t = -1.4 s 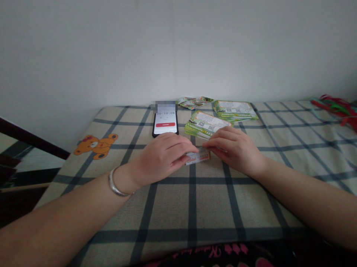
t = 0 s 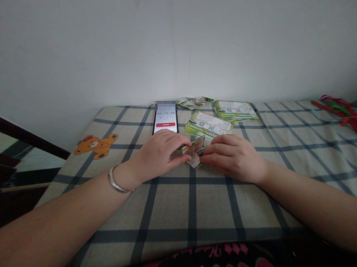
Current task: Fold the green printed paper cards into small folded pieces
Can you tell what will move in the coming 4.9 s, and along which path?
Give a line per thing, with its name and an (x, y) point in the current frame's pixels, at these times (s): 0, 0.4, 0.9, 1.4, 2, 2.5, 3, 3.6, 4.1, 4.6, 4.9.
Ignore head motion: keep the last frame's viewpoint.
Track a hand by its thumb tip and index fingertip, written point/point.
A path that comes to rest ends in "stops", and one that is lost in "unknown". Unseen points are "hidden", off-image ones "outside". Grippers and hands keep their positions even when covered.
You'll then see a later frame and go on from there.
left hand: (192, 157)/(189, 147) (187, 148)/(187, 144) (189, 159)/(191, 159) (190, 162)/(196, 164) (189, 164)/(199, 166) (187, 164)/(198, 166) (186, 163)/(198, 164) (187, 165)/(200, 165) (189, 164)/(201, 165) (188, 166)/(199, 166) (189, 163)/(198, 161)
right hand: (208, 162)/(200, 160) (202, 171)/(195, 167) (210, 167)/(202, 167) (215, 165)/(206, 167) (216, 164)/(206, 165) (210, 158)/(205, 159) (208, 154)/(204, 155) (207, 153)/(202, 152) (206, 154)/(203, 153) (207, 159)/(204, 157) (205, 155)/(201, 153)

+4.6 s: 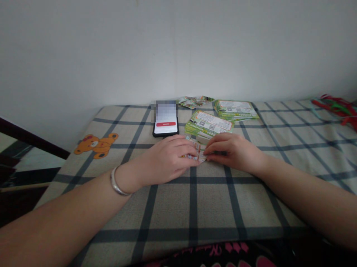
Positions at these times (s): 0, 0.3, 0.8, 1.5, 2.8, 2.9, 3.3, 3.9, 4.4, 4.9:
right hand: (209, 159)/(206, 157) (206, 154)/(202, 152) (207, 153)/(202, 153) (208, 154)/(202, 153) (205, 163)/(201, 161) (205, 163)/(201, 161) (207, 161)/(203, 160) (213, 155)/(208, 156) (217, 153)/(215, 155) (220, 151)/(219, 153)

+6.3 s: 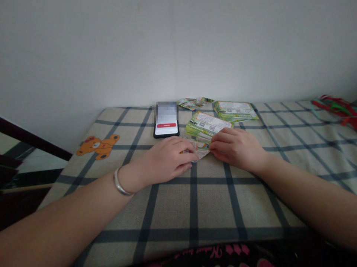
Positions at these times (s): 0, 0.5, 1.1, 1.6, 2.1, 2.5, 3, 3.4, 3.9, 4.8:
left hand: (191, 164)/(198, 159) (194, 161)/(189, 158) (185, 153)/(188, 154) (183, 151)/(186, 154) (189, 158)/(190, 155) (188, 151)/(188, 150) (186, 147)/(190, 139) (188, 155)/(196, 148) (190, 162)/(197, 160) (188, 161)/(198, 159)
right hand: (212, 150)/(212, 150) (205, 158)/(208, 156) (208, 154)/(206, 147) (214, 155)/(201, 148) (210, 152)/(207, 150) (211, 150)/(208, 149) (209, 145)/(208, 141) (209, 145)/(207, 140) (212, 149)/(206, 143) (216, 157)/(208, 153)

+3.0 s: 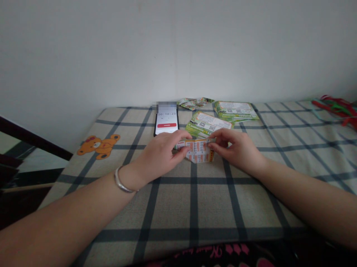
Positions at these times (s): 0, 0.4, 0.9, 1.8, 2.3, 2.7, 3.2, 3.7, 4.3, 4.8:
left hand: (186, 147)/(190, 139) (189, 154)/(197, 148) (190, 162)/(197, 159) (188, 161)/(198, 159) (189, 162)/(201, 162) (190, 163)/(201, 166) (189, 164)/(199, 166) (189, 165)/(196, 166) (192, 165)/(200, 164) (191, 164)/(199, 164)
right hand: (210, 145)/(209, 141) (210, 145)/(207, 139) (213, 149)/(207, 143) (216, 157)/(208, 153) (213, 158)/(207, 159) (210, 154)/(207, 156) (205, 151)/(203, 152) (204, 150)/(202, 151) (203, 150)/(201, 148) (205, 158)/(201, 154)

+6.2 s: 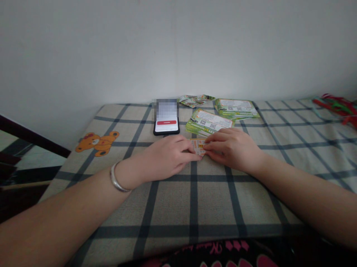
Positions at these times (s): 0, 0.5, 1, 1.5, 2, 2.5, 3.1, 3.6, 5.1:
left hand: (189, 160)/(200, 159) (190, 160)/(201, 159) (190, 161)/(200, 158) (192, 164)/(196, 161) (190, 165)/(195, 160) (190, 164)/(196, 161) (190, 163)/(197, 161) (190, 163)/(198, 159) (182, 150)/(178, 148)
right hand: (208, 152)/(204, 149) (207, 151)/(205, 148) (209, 158)/(203, 158) (208, 158)/(204, 159) (206, 156)/(205, 156) (210, 152)/(210, 152) (216, 146)/(217, 148) (209, 156)/(210, 158) (215, 148)/(212, 147)

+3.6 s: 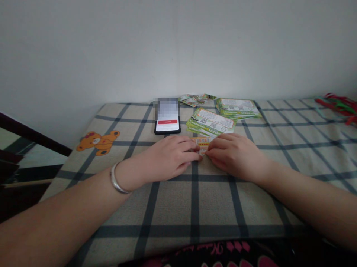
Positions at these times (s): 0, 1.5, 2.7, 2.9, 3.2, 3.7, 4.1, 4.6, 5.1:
folded printed paper card: (201, 146) (199, 146) (202, 147) (202, 148) (202, 150) (200, 154) (200, 161) (200, 161) (195, 157)
left hand: (192, 162)/(200, 159) (183, 149)/(180, 148) (194, 165)/(199, 154) (194, 162)/(197, 152) (194, 158)/(198, 151) (189, 156)/(199, 153) (189, 156)/(198, 160) (190, 159)/(197, 157) (190, 151)/(192, 150)
right hand: (211, 155)/(212, 158) (217, 147)/(214, 147) (214, 152)/(207, 141) (211, 155)/(206, 143) (213, 152)/(206, 148) (213, 153)/(208, 152) (211, 159)/(201, 146) (210, 159)/(202, 148) (206, 158)/(204, 152)

